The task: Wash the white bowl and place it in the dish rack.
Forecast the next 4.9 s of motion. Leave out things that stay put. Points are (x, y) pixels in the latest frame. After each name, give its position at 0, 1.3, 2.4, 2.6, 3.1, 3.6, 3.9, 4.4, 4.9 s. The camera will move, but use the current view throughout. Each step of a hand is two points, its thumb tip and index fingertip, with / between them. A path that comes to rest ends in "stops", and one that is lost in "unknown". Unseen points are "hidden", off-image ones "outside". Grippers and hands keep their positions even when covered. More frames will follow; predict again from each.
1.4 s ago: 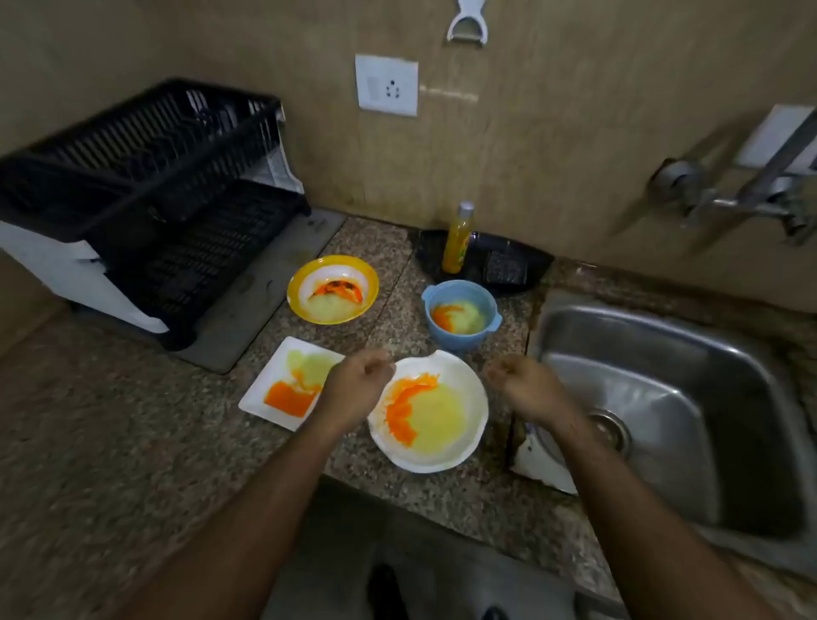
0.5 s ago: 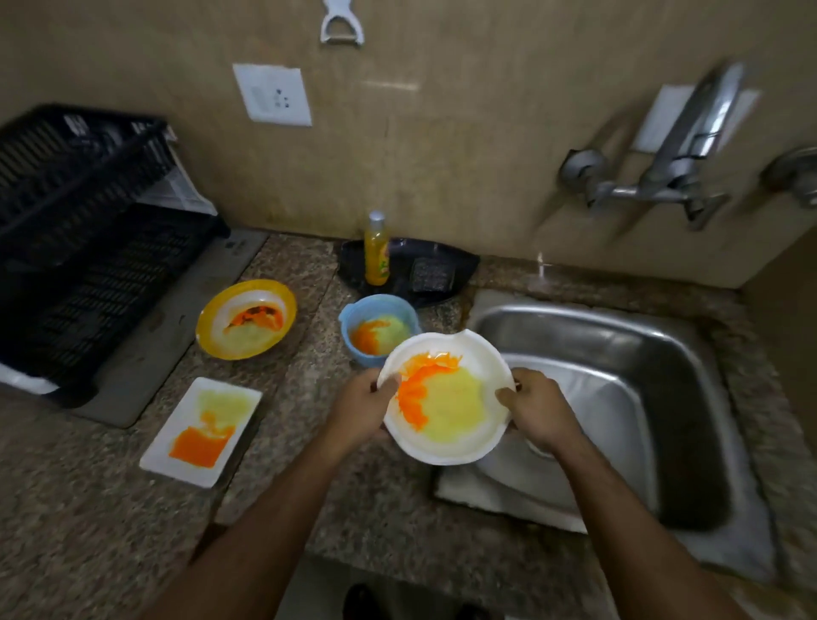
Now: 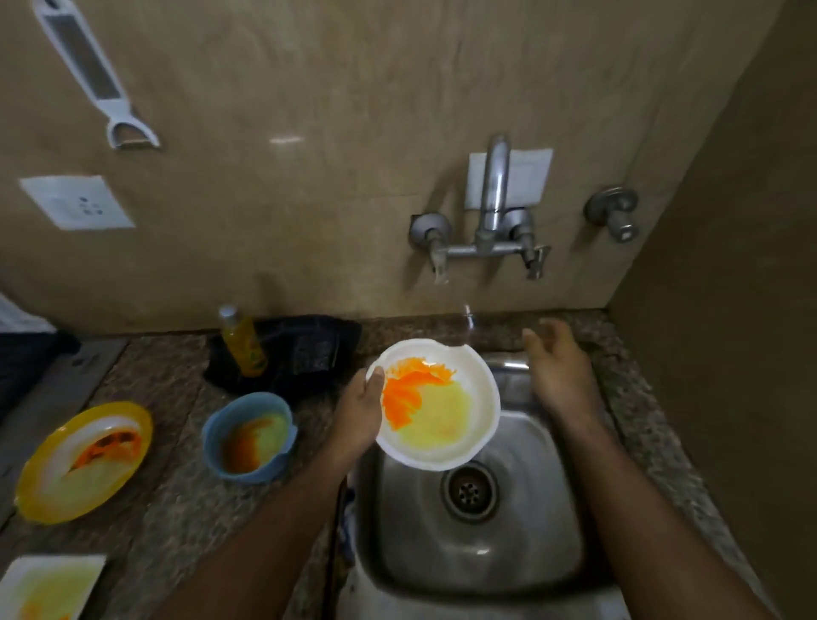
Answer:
white scalloped bowl: (433, 404) (480, 379) (497, 368) (505, 372) (496, 357) (493, 347) (483, 351) (469, 346) (462, 350)
left hand: (379, 366)/(390, 375) (437, 335)/(446, 354) (456, 322)/(470, 335) (462, 322)/(477, 336) (454, 312)/(468, 329) (459, 305)/(467, 321) (461, 309)/(467, 313) (452, 304)/(453, 302) (447, 302)/(448, 303)
right hand: (523, 327)/(529, 329) (537, 258)/(524, 288) (551, 353)/(553, 332) (485, 357)/(484, 336) (457, 383)/(452, 346) (446, 401)/(447, 357) (448, 422)/(442, 376) (476, 415)/(466, 374) (470, 419)/(462, 367)

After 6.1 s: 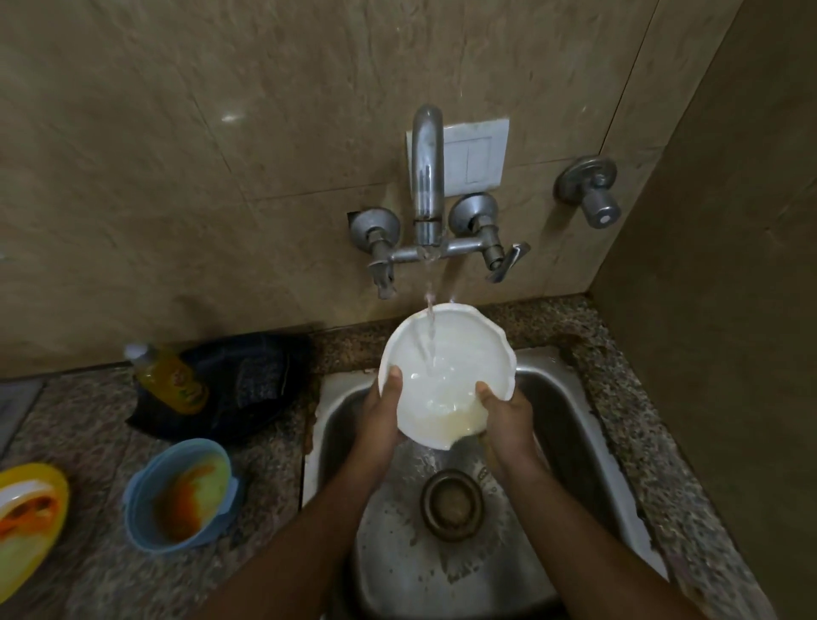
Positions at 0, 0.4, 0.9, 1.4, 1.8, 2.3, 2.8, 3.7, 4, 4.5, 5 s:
white scalloped bowl: (447, 375) (453, 391) (447, 398) (460, 396) (466, 399) (467, 398) (456, 398) (472, 370) (473, 380) (468, 370) (457, 376)
left hand: (401, 359)/(406, 364) (416, 327)/(424, 347) (395, 348)/(412, 351) (412, 333)/(423, 346) (419, 343)/(438, 358) (419, 340)/(442, 356) (424, 329)/(441, 345) (434, 320)/(451, 332) (434, 321)/(445, 335) (450, 305)/(457, 323) (453, 304)/(455, 324)
right hand: (477, 385)/(480, 377) (490, 372)/(507, 340) (496, 392)/(502, 367) (389, 436)/(400, 377) (415, 410)/(427, 358) (419, 409)/(427, 353) (410, 413)/(418, 356) (400, 396)/(429, 332) (397, 424)/(415, 359) (399, 442)/(414, 364) (436, 435)/(415, 377)

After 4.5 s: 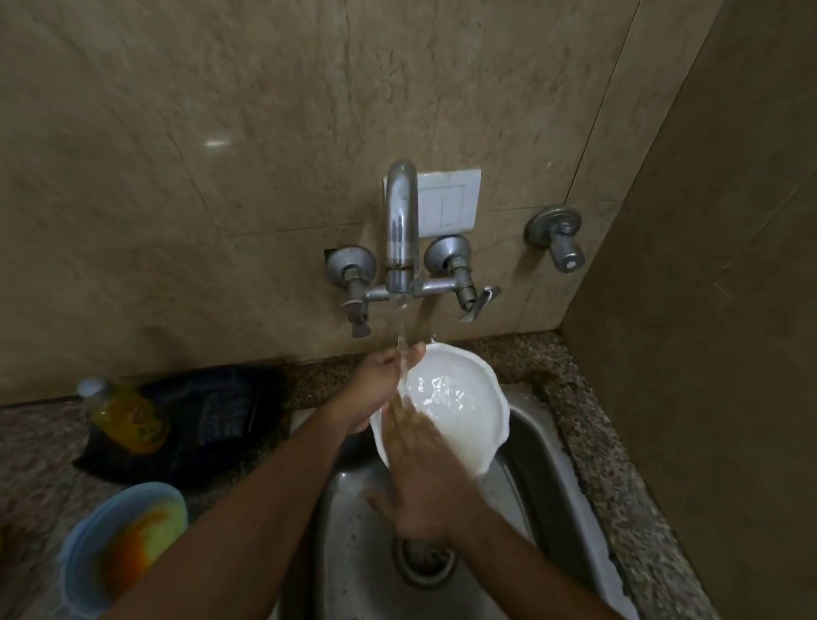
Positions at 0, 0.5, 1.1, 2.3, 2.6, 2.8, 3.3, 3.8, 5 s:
white scalloped bowl: (442, 410) (431, 416) (426, 422) (425, 400) (421, 417) (421, 415) (406, 420) (389, 428) (422, 399)
left hand: (425, 344)/(431, 361) (428, 344)/(429, 363) (379, 376)/(396, 388) (387, 360)/(398, 366) (385, 370)/(396, 384) (386, 367)/(396, 386) (374, 374)/(377, 387) (361, 387)/(359, 383) (380, 374)/(386, 362)
right hand: (370, 486)/(388, 404) (409, 477)/(388, 416) (380, 491)/(378, 422) (368, 482)/(376, 416) (378, 463)/(390, 401) (379, 453)/(392, 396) (394, 442)/(411, 386) (399, 474)/(414, 421) (435, 490)/(410, 432)

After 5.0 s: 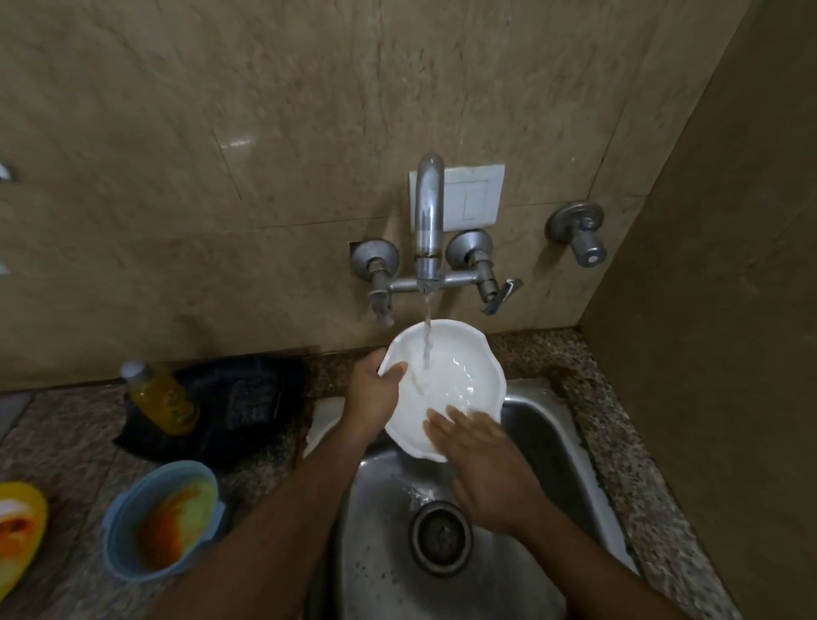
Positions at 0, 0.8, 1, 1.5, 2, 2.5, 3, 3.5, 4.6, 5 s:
white scalloped bowl: (442, 389) (445, 429) (443, 456) (445, 453) (461, 424) (472, 405) (430, 405) (433, 408) (426, 430) (413, 431)
left hand: (401, 363)/(407, 353) (417, 384)/(422, 403) (427, 396)/(426, 417) (427, 380)/(432, 408) (405, 390)/(422, 409) (416, 366)/(432, 377) (381, 392)/(388, 386) (376, 370)/(398, 384) (373, 357)/(393, 376) (381, 357)/(396, 390)
right hand: (453, 477)/(429, 420) (474, 437)/(459, 401) (432, 465)/(429, 409) (484, 428)/(482, 391) (515, 416)/(500, 406) (522, 426)/(520, 393) (470, 413)/(469, 395) (475, 432)/(473, 396) (397, 391)/(396, 354) (424, 361)/(409, 359)

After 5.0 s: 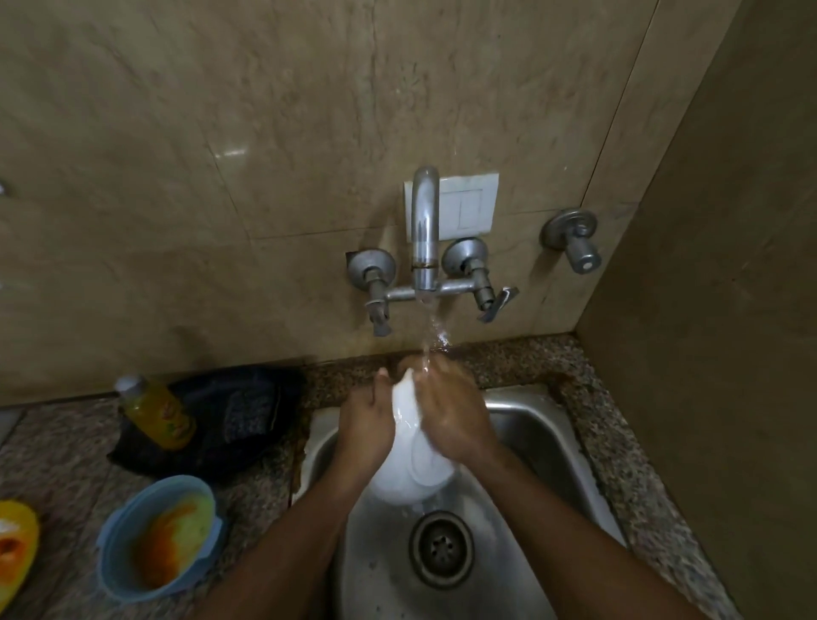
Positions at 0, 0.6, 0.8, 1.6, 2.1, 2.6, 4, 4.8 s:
left hand: (379, 366)/(394, 400) (398, 356)/(398, 396) (378, 366)/(387, 395) (354, 380)/(368, 405) (329, 404)/(345, 410) (402, 347)/(403, 379) (342, 395)/(358, 404) (358, 382)/(376, 402)
right hand: (422, 369)/(407, 368) (432, 366)/(426, 391) (420, 394)/(414, 370) (425, 376)/(410, 378) (430, 368)/(421, 365) (438, 344)/(439, 382) (452, 368)/(443, 390) (453, 363)/(440, 366)

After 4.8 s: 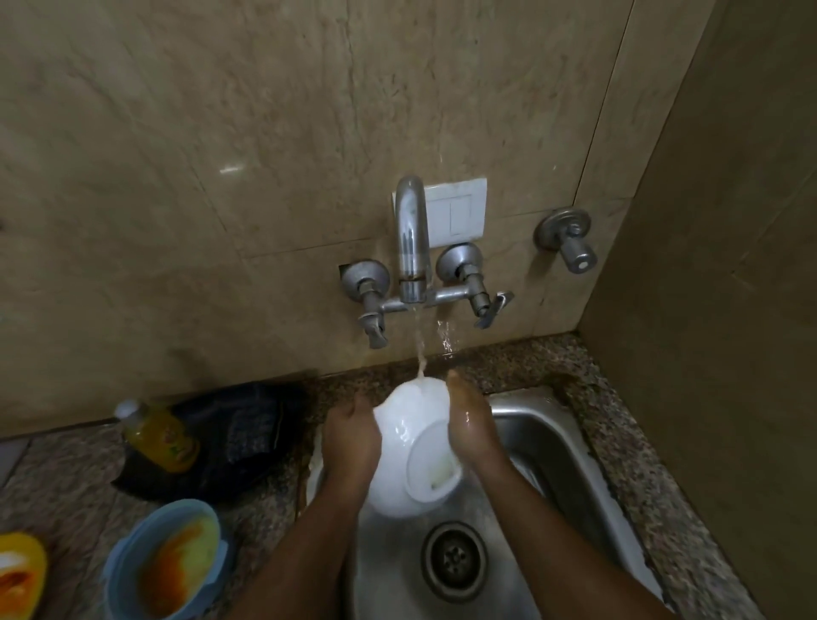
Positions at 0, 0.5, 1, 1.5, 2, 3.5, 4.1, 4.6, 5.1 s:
white scalloped bowl: (414, 447) (402, 442) (414, 472) (409, 443) (413, 439) (419, 424) (455, 427) (393, 432) (452, 412)
left hand: (357, 394)/(377, 414) (332, 420)/(353, 417) (407, 372)/(406, 404) (346, 402)/(356, 413) (343, 415)/(345, 414) (355, 401)/(347, 396) (395, 371)/(416, 391) (324, 404)/(341, 416) (403, 395)/(409, 391)
right hand: (453, 370)/(440, 373) (430, 380)/(423, 375) (426, 372)/(427, 406) (425, 392)/(426, 373) (403, 447)/(418, 390) (434, 452)/(425, 400) (512, 410)/(487, 407) (449, 399)/(431, 390) (500, 396)/(485, 383)

